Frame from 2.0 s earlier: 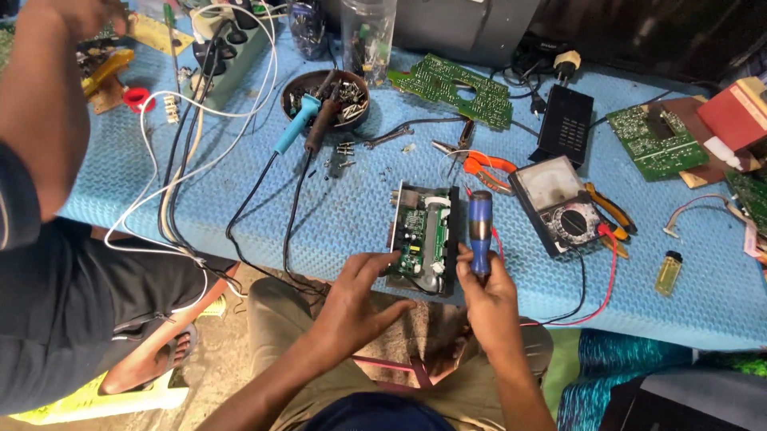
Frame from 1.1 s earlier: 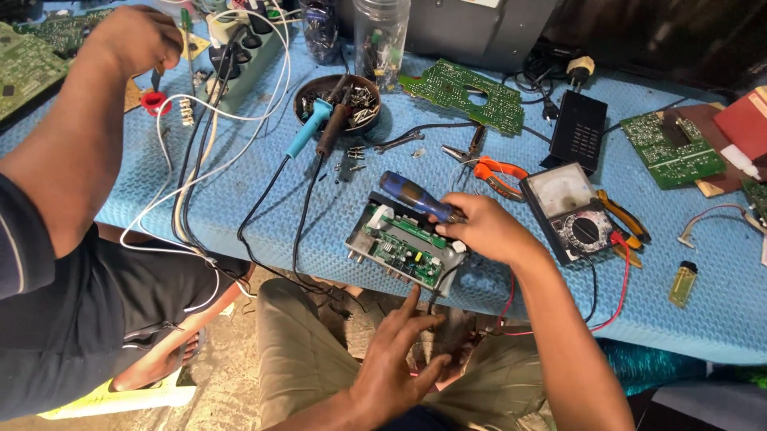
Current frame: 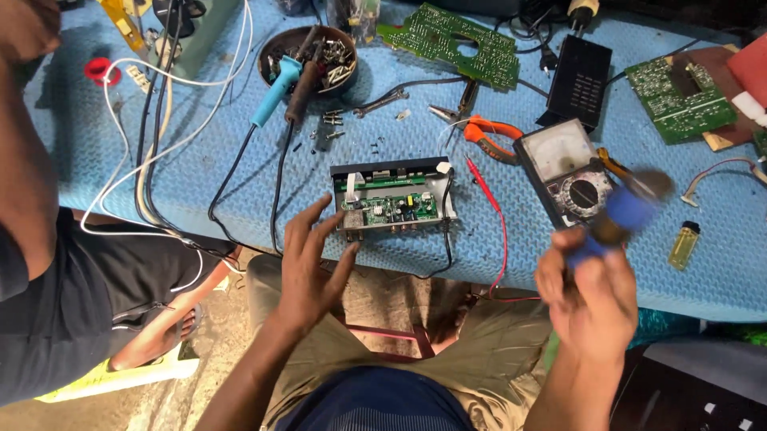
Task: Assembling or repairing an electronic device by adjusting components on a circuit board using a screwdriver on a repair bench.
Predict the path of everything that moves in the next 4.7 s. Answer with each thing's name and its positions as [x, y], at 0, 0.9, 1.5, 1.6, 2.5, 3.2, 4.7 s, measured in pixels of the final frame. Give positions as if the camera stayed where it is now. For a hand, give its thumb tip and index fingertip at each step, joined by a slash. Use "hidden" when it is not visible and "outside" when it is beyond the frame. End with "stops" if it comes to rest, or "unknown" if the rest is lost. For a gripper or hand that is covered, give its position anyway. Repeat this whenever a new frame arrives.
blue-handled screwdriver: [602, 233] [460, 366] [449, 373] [450, 377] [442, 369] [468, 256] [495, 234]
left hand: [357, 244]/[342, 214] [348, 236]/[349, 229] [339, 153]/[344, 145] [347, 130]/[354, 125] [368, 145]/[381, 139] [369, 142]/[386, 142] [377, 195]/[374, 183]
right hand: [589, 267]/[556, 238] [469, 400]/[454, 374] [465, 413]/[461, 414] [469, 413]/[457, 407] [454, 401]/[442, 360] [454, 276]/[472, 264] [489, 273]/[506, 247]

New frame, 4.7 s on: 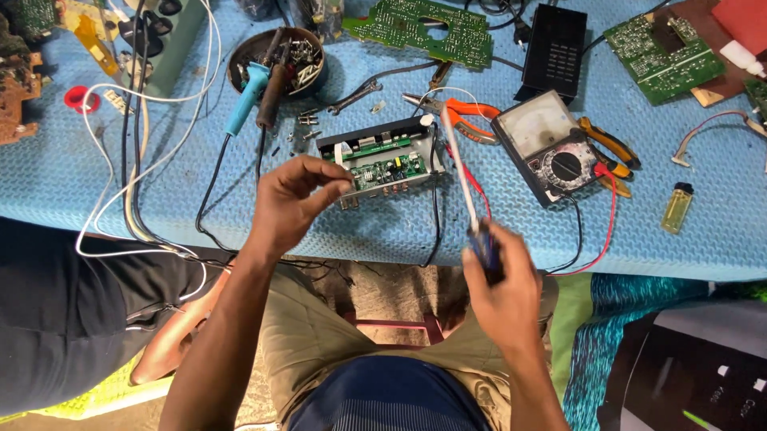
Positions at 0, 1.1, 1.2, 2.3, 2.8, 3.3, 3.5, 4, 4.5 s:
blue-handled screwdriver: [472, 215] [455, 287] [455, 287] [444, 287] [450, 280] stops
small black screw: [352, 180] [393, 200] [393, 200] [395, 204] hidden hidden hidden hidden hidden
left hand: [347, 190]/[343, 177] [382, 200]/[380, 190] [384, 202]/[384, 191] [388, 202]/[399, 185] [385, 192]/[394, 174] [381, 192]/[390, 191] [369, 189]/[388, 193] [396, 196]/[408, 190] [397, 193]/[393, 199]
right hand: [469, 255]/[485, 227] [466, 317]/[477, 294] [467, 317]/[477, 294] [455, 324]/[462, 296] [459, 316]/[468, 287] [464, 315]/[472, 286] stops

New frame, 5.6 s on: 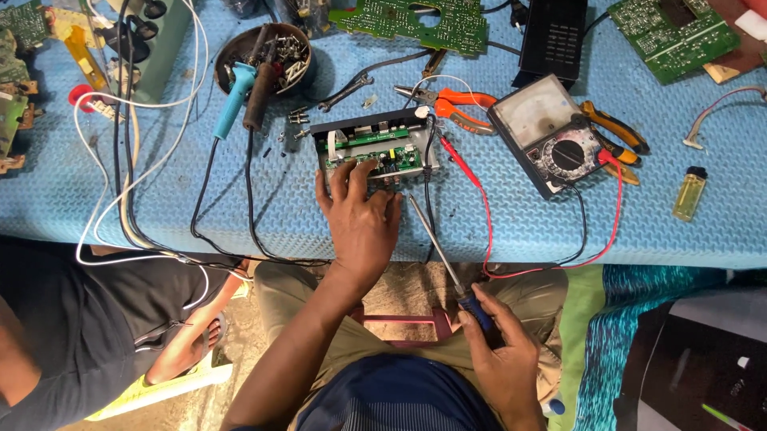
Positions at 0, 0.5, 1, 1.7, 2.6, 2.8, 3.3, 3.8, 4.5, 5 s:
blue-handled screwdriver: [454, 278] [456, 276] [443, 290] [444, 291] [449, 292] [452, 291] [447, 295] [441, 292] [438, 281] [443, 278]
small black screw: hidden hidden [388, 212] [384, 213] [384, 215] [386, 216] [389, 215] [398, 207] [397, 195] hidden
left hand: [401, 192]/[386, 206] [392, 200]/[383, 203] [371, 219]/[378, 218] [374, 215]/[379, 219] [379, 215]/[382, 219] [382, 216]/[382, 218] [386, 215]/[390, 218] [392, 206]/[397, 213] [387, 197]/[396, 195] [383, 208]/[388, 198]
right hand: [464, 317]/[474, 288] [466, 317]/[475, 286] [456, 325]/[464, 299] [461, 325]/[466, 300] [464, 323]/[468, 300] [468, 320]/[471, 300] [468, 330]/[466, 299] [458, 330]/[460, 297] [451, 318]/[454, 287] [454, 314]/[459, 283]

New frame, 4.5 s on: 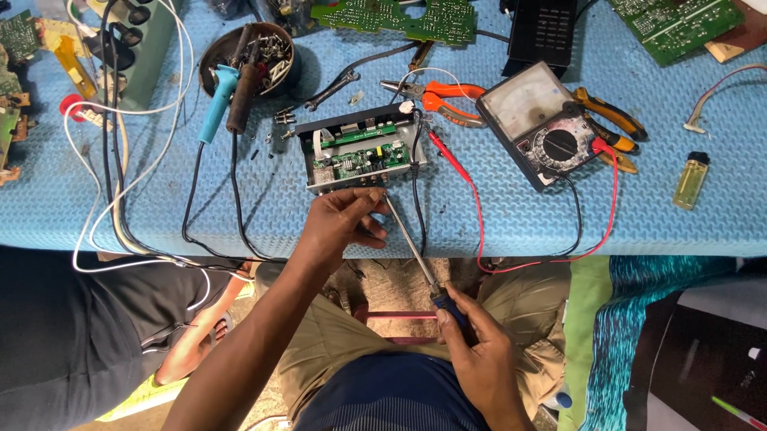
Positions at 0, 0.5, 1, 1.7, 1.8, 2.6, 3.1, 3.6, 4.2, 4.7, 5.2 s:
left hand: [374, 196]/[385, 193] [371, 207]/[376, 196] [358, 218]/[387, 209] [368, 206]/[378, 199] [371, 208]/[379, 195] [373, 203]/[381, 196] [374, 200]/[373, 191] [376, 201]/[375, 195] [376, 201]/[373, 196] [380, 202]/[373, 199] [379, 201]/[372, 202]
right hand: [443, 316]/[447, 285] [445, 312]/[451, 280] [454, 316]/[461, 284] [443, 321]/[446, 285] [441, 324]/[445, 290] [436, 323]/[438, 289] [438, 319]/[437, 291] [438, 316]/[436, 288] [438, 316]/[435, 287] [440, 314]/[438, 286] [440, 323]/[432, 290]

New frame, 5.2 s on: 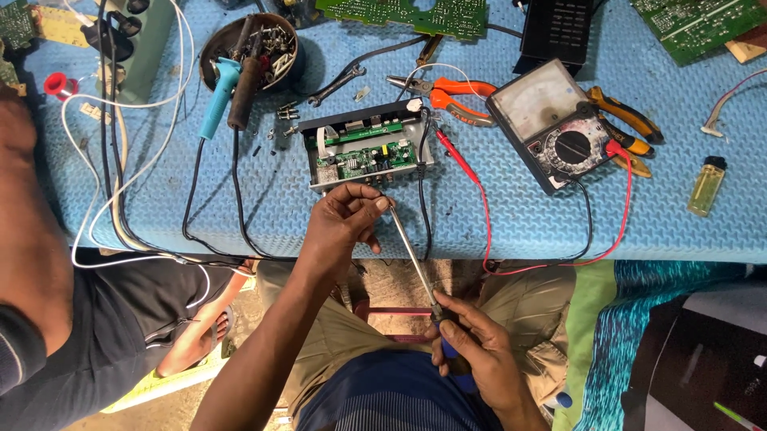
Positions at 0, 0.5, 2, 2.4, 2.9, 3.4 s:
blue-handled screwdriver: [430, 296] [429, 293] [423, 280] [419, 278] stops
small black screw: [389, 201] [389, 195] [386, 182] stops
left hand: [384, 202]/[377, 203] [383, 202]/[380, 198] [369, 199]/[363, 200] stops
right hand: [444, 327]/[437, 293] [438, 322]/[433, 286] [430, 303]/[425, 270] [425, 303]/[422, 268] stops

